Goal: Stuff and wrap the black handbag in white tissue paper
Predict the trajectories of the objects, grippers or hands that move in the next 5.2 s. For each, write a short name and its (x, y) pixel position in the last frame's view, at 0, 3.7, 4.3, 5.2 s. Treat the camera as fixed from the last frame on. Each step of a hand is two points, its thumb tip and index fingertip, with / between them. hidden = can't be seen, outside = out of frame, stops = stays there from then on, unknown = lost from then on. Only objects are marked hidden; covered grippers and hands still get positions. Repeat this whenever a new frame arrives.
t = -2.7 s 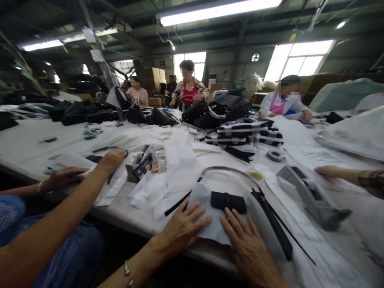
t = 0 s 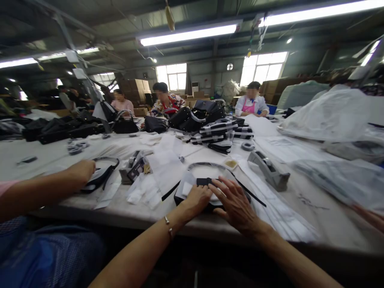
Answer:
flat white foam pad: (188, 190) (198, 187) (201, 190) (209, 191)
long white foam piece: hidden (168, 257) (200, 208) hidden
left hand: (209, 194)/(212, 191) (142, 256)/(148, 245) (179, 209)/(179, 204) (206, 205)/(212, 194)
right hand: (220, 205)/(211, 189) (212, 204)/(213, 198) (222, 208)/(210, 193) (222, 205)/(215, 194)

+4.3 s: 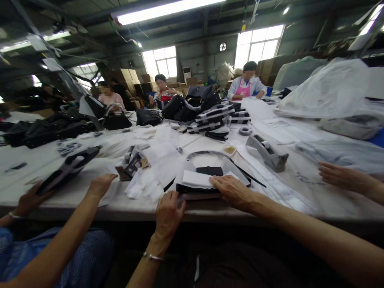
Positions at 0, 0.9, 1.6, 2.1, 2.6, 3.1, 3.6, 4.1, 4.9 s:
black handbag with tissue cover: (209, 178) (211, 176) (205, 175) (203, 174) (204, 173) (204, 176) (203, 175) (198, 176) (203, 175)
flat white foam pad: (201, 180) (209, 180) (202, 177) (199, 176) (199, 175) (200, 178) (203, 179) (196, 180) (202, 176)
long white foam piece: (201, 197) hidden (217, 196) stops
translucent tissue strip: hidden hidden hidden hidden (255, 172) (265, 176) (205, 189) (210, 174) (215, 186)
left hand: (180, 201)/(179, 196) (207, 193)/(212, 183) (201, 184)/(207, 177) (194, 187)/(205, 179) (194, 186)/(206, 177) (198, 188)/(206, 181) (205, 193)/(207, 185) (200, 188)/(205, 178) (205, 187)/(216, 179)
right hand: (223, 195)/(209, 182) (222, 193)/(215, 183) (212, 185)/(208, 181) (226, 154)/(226, 151) (249, 160)/(248, 163) (252, 159)/(257, 163) (229, 181)/(227, 180) (207, 165)/(213, 165) (215, 160)/(218, 157)

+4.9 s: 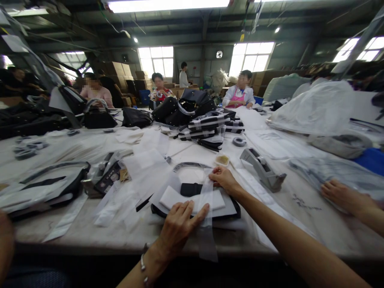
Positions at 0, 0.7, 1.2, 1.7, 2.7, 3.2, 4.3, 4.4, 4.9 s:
black handbag with tissue cover: (193, 198) (181, 200) (178, 198) (185, 196) (201, 199) (205, 200) stops
flat white foam pad: (192, 201) (163, 194) (164, 198) (173, 195) (200, 203) (202, 204) (205, 202) stops
translucent tissue strip: (207, 212) (181, 196) (183, 188) (188, 200) (226, 239) (224, 222) (232, 248) (232, 253) (229, 213)
left hand: (195, 216)/(209, 206) (159, 218)/(166, 201) (160, 223)/(167, 206) (164, 214)/(182, 194) (217, 223)/(227, 210) (213, 226)/(225, 206) (229, 220)/(233, 221) (229, 220)/(234, 221) (229, 231)/(234, 222)
right hand: (209, 176)/(212, 173) (205, 181)/(200, 175) (201, 181)/(199, 180) (221, 213)/(220, 214) (228, 244)/(232, 257) (227, 232)/(233, 244) (231, 272)/(240, 285) (232, 281)/outside (233, 214)/(233, 225)

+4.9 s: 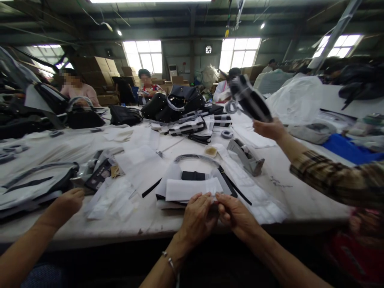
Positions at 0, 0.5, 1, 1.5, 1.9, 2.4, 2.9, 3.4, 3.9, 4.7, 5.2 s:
flat white foam pad: (193, 189) (191, 189) (190, 188) (191, 188) (191, 187) (191, 187) (192, 188) (190, 189) (188, 190) (184, 191) (186, 192)
translucent tissue strip: (213, 194) (211, 188) (212, 190) (213, 186) (213, 186) (213, 185) (212, 187) (218, 194) (219, 194) (212, 182) (204, 184)
piece of clear tape: hidden hidden hidden hidden hidden (263, 162) (261, 174) (208, 190) (202, 192) hidden hidden
left hand: (214, 210)/(218, 202) (209, 200)/(214, 202) (212, 200)/(215, 196) (214, 205)/(219, 198) (214, 204)/(217, 197) (214, 203)/(218, 197) (215, 204)/(218, 198) (215, 204)/(218, 199) (214, 204)/(216, 197) (207, 208)/(210, 206) (173, 188)/(176, 184)
right hand: (215, 194)/(216, 204) (214, 198)/(214, 199) (211, 191)/(214, 192) (238, 154)/(238, 156) (253, 153)/(255, 157) (264, 161)/(264, 165) (261, 173)/(263, 179) (214, 192)/(213, 192) (207, 192)/(209, 192) (188, 188)/(183, 181) (182, 203)/(176, 187)

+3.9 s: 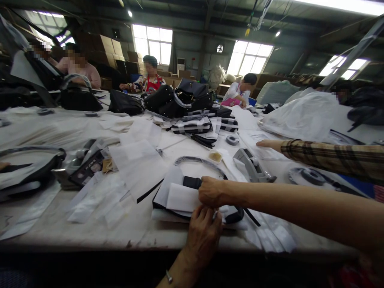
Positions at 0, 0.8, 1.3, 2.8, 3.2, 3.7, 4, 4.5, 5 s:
black handbag with tissue cover: (193, 194) (194, 198) (195, 198) (188, 195) (189, 191) (188, 194) (187, 197) stops
translucent tissue strip: (226, 210) (220, 195) (211, 197) stops
translucent tissue strip: hidden hidden hidden hidden (246, 200) (252, 208) (234, 269) (170, 230) (175, 201)
left hand: (220, 221)/(223, 213) (212, 226)/(215, 223) (174, 197)/(179, 192) (168, 223)/(176, 205) (166, 216)/(174, 204) (170, 214)/(176, 205) (172, 216)/(176, 206) (164, 218)/(173, 202) (169, 219)/(177, 206)
right hand: (211, 205)/(215, 205) (191, 199)/(186, 188) (183, 215)/(178, 195) (213, 162)/(213, 160) (240, 180)/(239, 182) (254, 191)/(253, 191) outside (182, 183)/(180, 184) (171, 171)/(169, 172)

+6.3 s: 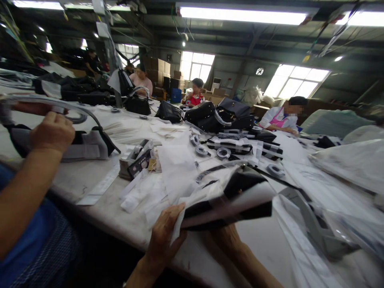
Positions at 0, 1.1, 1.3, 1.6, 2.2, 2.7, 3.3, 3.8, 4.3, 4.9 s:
black handbag with tissue cover: (223, 198) (242, 236) (240, 231) (241, 229) (244, 232) (243, 231) (243, 230) (240, 228) (246, 233) (240, 228)
flat white foam pad: (204, 192) (239, 238) (238, 233) (239, 232) (242, 234) (241, 234) (241, 233) (237, 231) (244, 236) (235, 230)
translucent tissue strip: (180, 220) (206, 280) outside outside outside (211, 276) (221, 242) (221, 229) (224, 225) (219, 216)
left hand: (178, 224)/(184, 207) (209, 247)/(218, 242) (209, 248)/(217, 242) (211, 248)/(220, 238) (213, 250)/(224, 240) (211, 250)/(223, 245) (219, 258)/(221, 248) (217, 228)/(217, 237) (229, 256)/(233, 243) (220, 251)/(229, 239)
right hand: (206, 218)/(201, 221) outside (235, 285)/(229, 269) (224, 242)/(218, 238) (222, 248)/(214, 246) outside (229, 247)/(219, 243) (224, 226)/(224, 232) (226, 226)/(225, 229) (362, 234)/(363, 242)

